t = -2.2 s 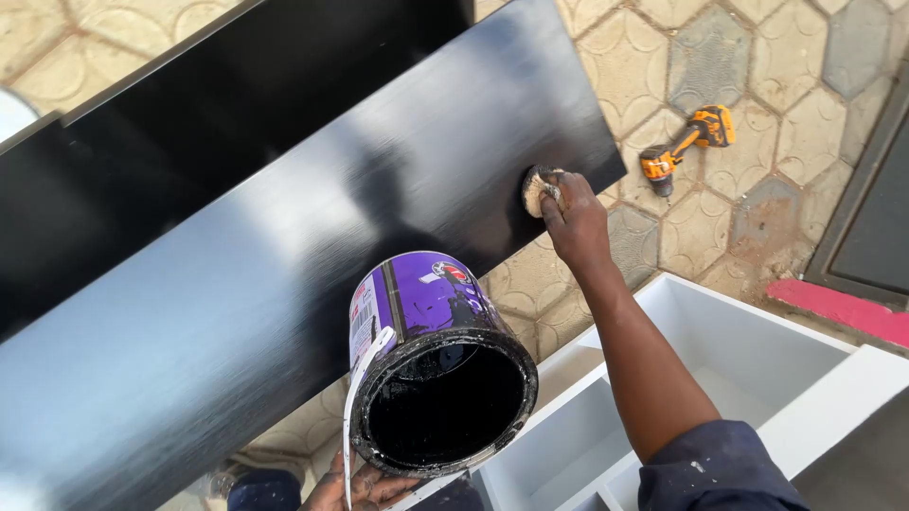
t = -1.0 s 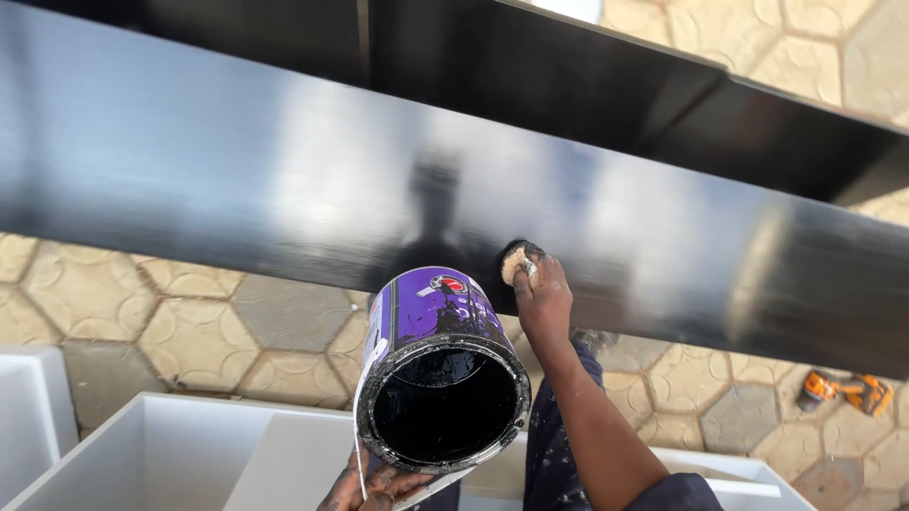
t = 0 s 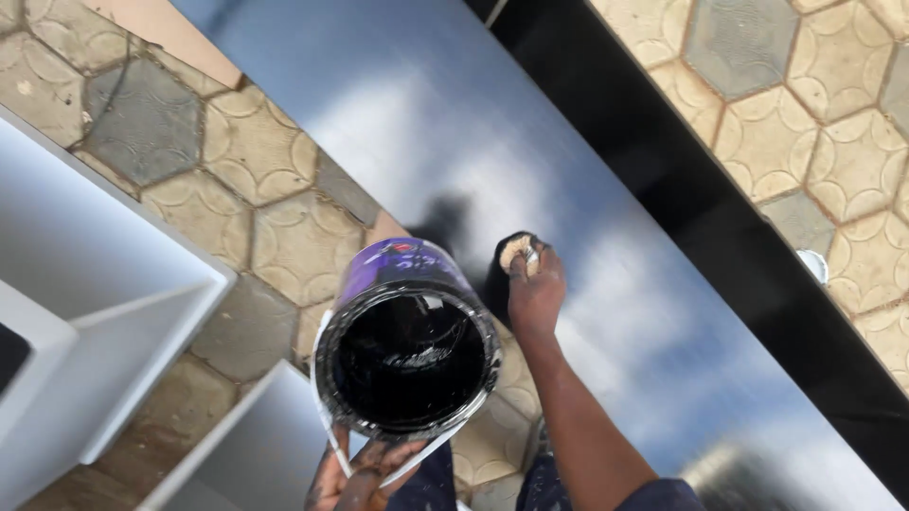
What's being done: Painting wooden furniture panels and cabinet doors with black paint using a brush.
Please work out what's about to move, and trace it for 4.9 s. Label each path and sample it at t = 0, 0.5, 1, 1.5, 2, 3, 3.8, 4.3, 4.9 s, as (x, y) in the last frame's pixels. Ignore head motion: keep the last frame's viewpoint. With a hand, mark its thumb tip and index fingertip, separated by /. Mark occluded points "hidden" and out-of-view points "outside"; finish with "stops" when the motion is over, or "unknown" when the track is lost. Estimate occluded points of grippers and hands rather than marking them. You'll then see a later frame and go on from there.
purple paint can: (406, 341) (221, 186) outside outside outside hidden hidden hidden hidden
paint brush: (520, 254) (356, 88) outside outside outside hidden outside hidden hidden
left hand: (371, 468)/(341, 419) (154, 296)/(153, 260) outside outside outside unknown
right hand: (519, 259)/(535, 244) (353, 87)/(377, 78) outside outside outside unknown

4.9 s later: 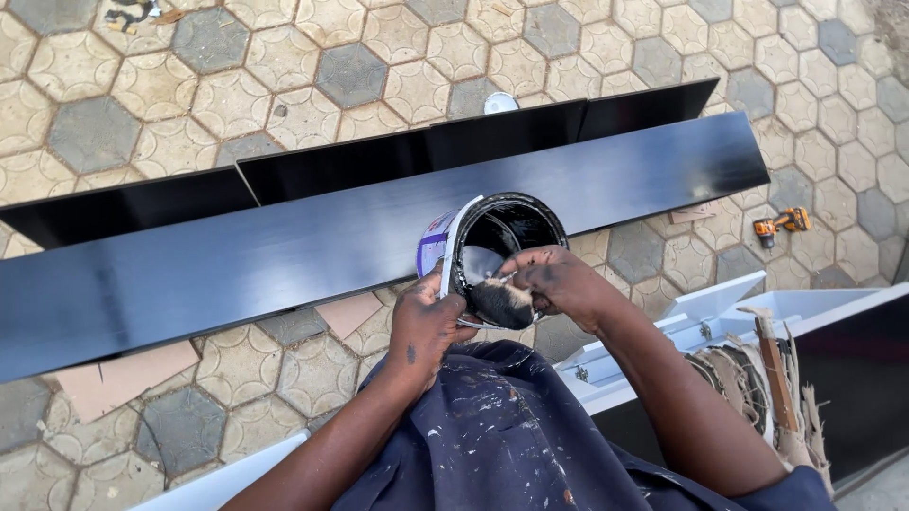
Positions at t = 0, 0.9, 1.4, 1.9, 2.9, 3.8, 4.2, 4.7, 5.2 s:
purple paint can: (491, 258) (515, 272) (535, 271) (561, 269) (750, 178) (817, 122) (821, 106) (751, 148) (733, 192)
paint brush: (507, 298) (525, 318) (546, 307) (546, 289) (740, 224) (792, 162) (826, 129) (799, 153) (772, 146)
left hand: (459, 302)/(443, 268) (481, 307)/(462, 276) (499, 304)/(484, 270) (525, 293)/(506, 261) (736, 206)/(693, 189) (813, 129)/(773, 122) (831, 101)/(787, 108) (750, 148)/(719, 154) (721, 209)/(696, 196)
right hand: (526, 281)/(508, 278) (549, 307)/(525, 296) (552, 282)/(539, 281) (563, 293)/(554, 274) (754, 204)/(733, 208) (794, 147)/(773, 149) (840, 117)/(818, 123) (803, 150)/(800, 151) (776, 146)/(776, 142)

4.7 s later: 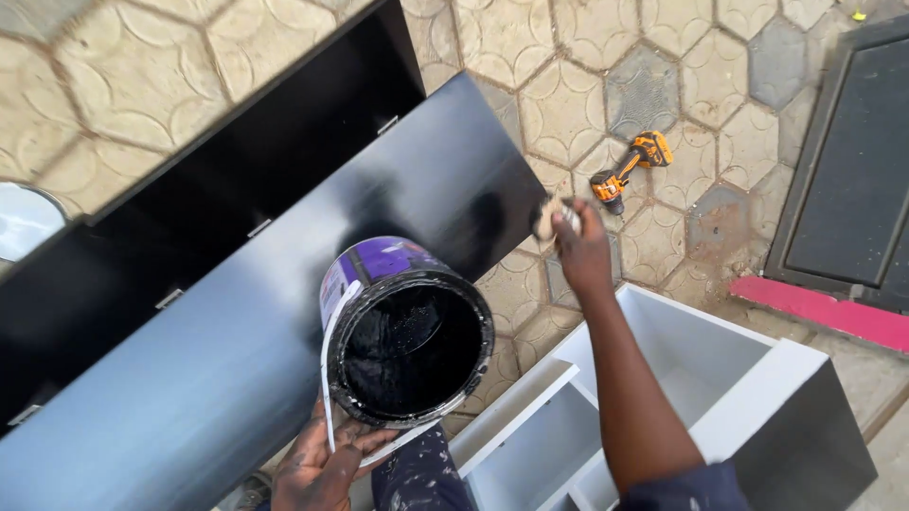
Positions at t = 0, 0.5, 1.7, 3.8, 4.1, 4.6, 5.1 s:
purple paint can: (406, 334) (458, 323) outside outside outside outside outside
paint brush: (554, 217) (523, 164) (209, 414) outside outside outside outside
left hand: (351, 431)/(328, 395) (410, 435)/(382, 376) outside outside outside outside unknown
right hand: (557, 216)/(558, 206) (529, 166)/(530, 152) (214, 419)/(218, 403) outside outside outside outside

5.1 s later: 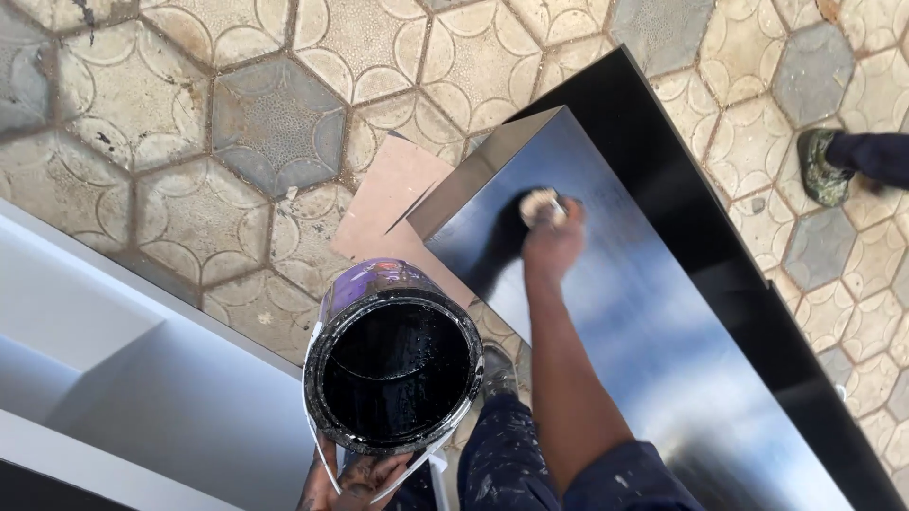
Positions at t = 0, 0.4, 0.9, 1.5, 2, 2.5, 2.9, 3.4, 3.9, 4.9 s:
purple paint can: (399, 398) (340, 404) outside outside outside hidden hidden hidden hidden outside
paint brush: (543, 209) (462, 263) outside hidden outside outside outside outside outside outside
right hand: (548, 206)/(558, 199) (476, 258)/(493, 234) outside unknown

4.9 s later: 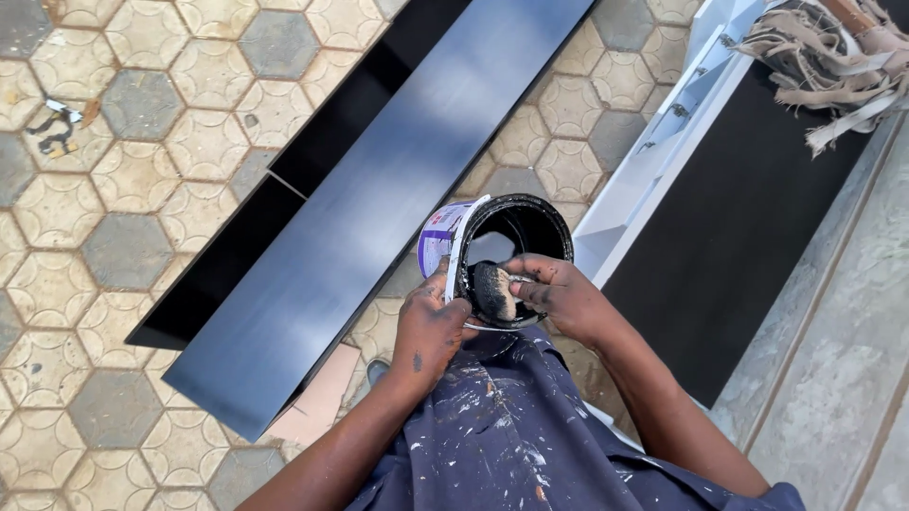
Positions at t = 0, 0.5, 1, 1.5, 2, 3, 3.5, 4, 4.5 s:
purple paint can: (497, 260) (638, 137) (716, 31) outside outside outside outside outside outside
paint brush: (498, 291) (640, 187) (683, 122) outside outside outside outside outside outside
left hand: (463, 303)/(446, 261) (607, 170)/(572, 145) (689, 46)/(656, 41) outside outside outside outside outside outside
right hand: (506, 286)/(497, 270) (658, 190)/(639, 178) (706, 105)/(686, 109) outside outside outside outside outside outside

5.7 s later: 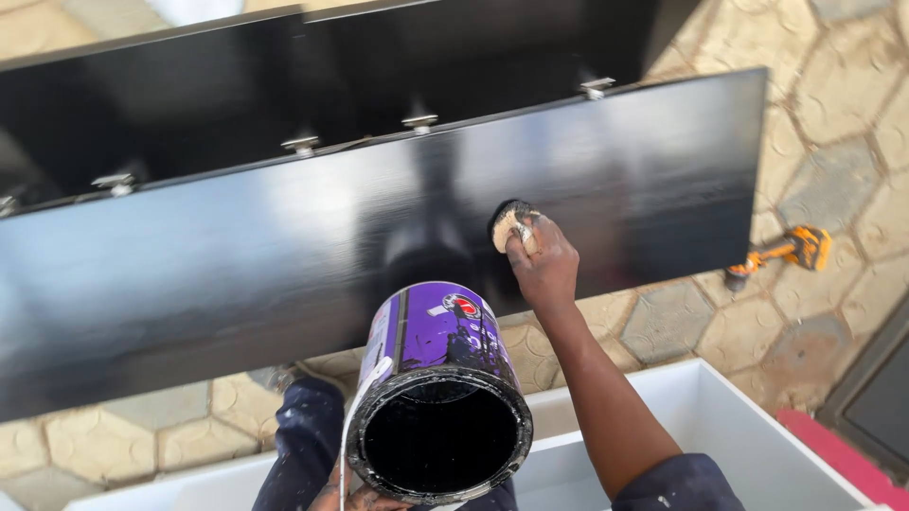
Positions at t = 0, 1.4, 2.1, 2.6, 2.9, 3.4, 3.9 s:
purple paint can: (436, 393) outside outside outside outside outside outside
paint brush: (511, 229) outside outside outside outside outside outside
left hand: (339, 452)/(379, 453) outside unknown
right hand: (516, 236)/(527, 227) outside outside outside outside outside outside

